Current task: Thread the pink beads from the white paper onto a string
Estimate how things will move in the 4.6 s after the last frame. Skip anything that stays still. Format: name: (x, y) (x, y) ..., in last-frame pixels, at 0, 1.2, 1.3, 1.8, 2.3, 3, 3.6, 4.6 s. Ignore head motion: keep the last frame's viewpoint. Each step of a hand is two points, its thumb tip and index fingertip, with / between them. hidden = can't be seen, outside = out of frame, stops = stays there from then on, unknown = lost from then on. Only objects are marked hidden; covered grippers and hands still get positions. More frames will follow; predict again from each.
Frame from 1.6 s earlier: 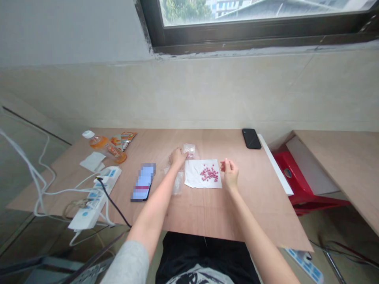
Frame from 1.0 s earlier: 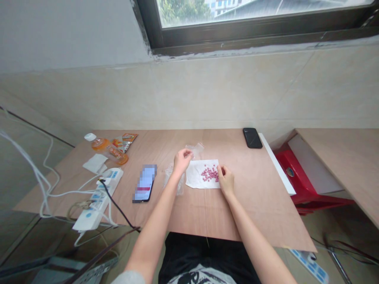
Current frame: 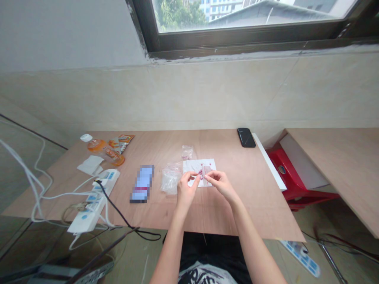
small clear plastic bag: (203, 172) (201, 178) (201, 179) (200, 176) (201, 175) (195, 173) (199, 178) (195, 178)
left hand: (199, 177)/(198, 177) (202, 181)/(204, 178) (202, 180)/(203, 179) (199, 180)/(200, 186) (196, 181)/(196, 187) (194, 178)/(196, 181) (189, 178)/(191, 177) (192, 182)/(190, 188)
right hand: (205, 177)/(206, 181) (201, 181)/(201, 186) (201, 181)/(202, 186) (204, 179)/(205, 183) (209, 176)/(208, 178) (203, 176)/(196, 176) (208, 171)/(201, 173) (200, 180)/(196, 182)

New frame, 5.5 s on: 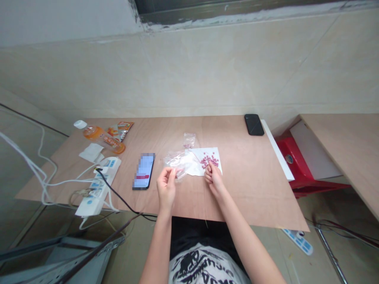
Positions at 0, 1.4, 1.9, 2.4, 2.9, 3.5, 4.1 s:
small clear plastic bag: (184, 162) (173, 167) (173, 166) (174, 165) hidden hidden hidden
small clear plastic bag: (190, 140) (190, 140) (190, 140) (190, 140) (190, 140) (189, 139) (206, 156)
left hand: (176, 169)/(178, 173) (175, 178)/(166, 177) (175, 178)/(167, 177) (176, 170)/(171, 169) (187, 143)/(183, 141) (186, 142)/(185, 144) (200, 156)/(198, 156)
right hand: (208, 161)/(210, 170) (204, 154)/(206, 157) (203, 155)/(205, 157) (217, 148)/(216, 155) (226, 159)/(224, 166) (227, 154)/(225, 153) (215, 153)/(213, 159)

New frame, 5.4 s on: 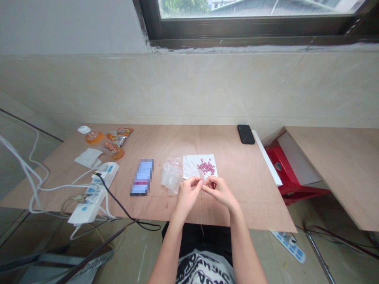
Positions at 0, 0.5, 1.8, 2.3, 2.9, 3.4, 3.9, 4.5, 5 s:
small clear plastic bag: (201, 177) (202, 179) hidden (207, 177) (205, 181) (202, 179) (199, 179) (196, 180) (171, 171)
left hand: (203, 182)/(204, 182) (202, 184)/(204, 187) (201, 187)/(201, 192) (195, 180)/(194, 176) (194, 179)/(197, 179) (197, 181)/(197, 178) (194, 183)/(195, 185) (192, 182)/(192, 184) (172, 180)/(168, 181)
right hand: (202, 186)/(206, 191) (202, 186)/(204, 193) (204, 185)/(196, 188) (217, 173)/(208, 173) (210, 177)/(204, 174) (205, 179)/(200, 179) (203, 175)/(198, 181) (201, 177)/(201, 183) (209, 168)/(211, 179)

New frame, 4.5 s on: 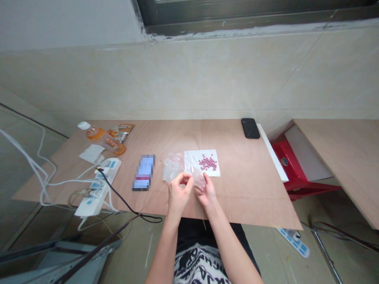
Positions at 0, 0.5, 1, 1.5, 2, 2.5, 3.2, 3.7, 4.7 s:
small clear plastic bag: (197, 176) (171, 166) (173, 170) (171, 167) hidden hidden hidden hidden hidden
left hand: (192, 178)/(192, 181) (172, 176)/(168, 177) (177, 182)/(171, 192) (199, 170)/(196, 160) (204, 169)/(199, 157) (204, 170)/(198, 156) unknown
right hand: (202, 173)/(202, 179) (210, 163)/(212, 175) (202, 156)/(205, 161) (201, 159)/(203, 160) (201, 159)/(203, 161) (210, 151)/(210, 150) (217, 150)/(216, 150) (217, 148)/(217, 149) (219, 159)/(218, 158)

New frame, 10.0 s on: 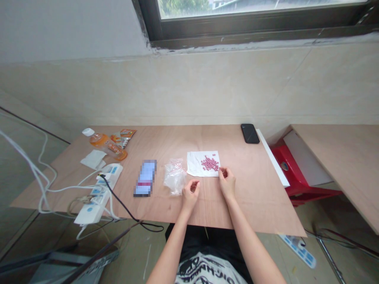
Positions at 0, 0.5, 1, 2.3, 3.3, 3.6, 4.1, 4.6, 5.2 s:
left hand: (199, 184)/(199, 183) (199, 184)/(199, 183) (199, 184)/(199, 183) (199, 184)/(199, 183) (199, 184)/(200, 183) (199, 184)/(200, 183) (193, 179)/(193, 176) (173, 175)/(174, 174) (184, 176)/(190, 176)
right hand: (220, 171)/(219, 170) (220, 171)/(219, 170) (220, 170)/(219, 170) (220, 171)/(219, 170) (219, 171)/(218, 170) (220, 171)/(218, 170) (220, 171)/(219, 170) (220, 171)/(218, 170) (207, 172)/(204, 171)

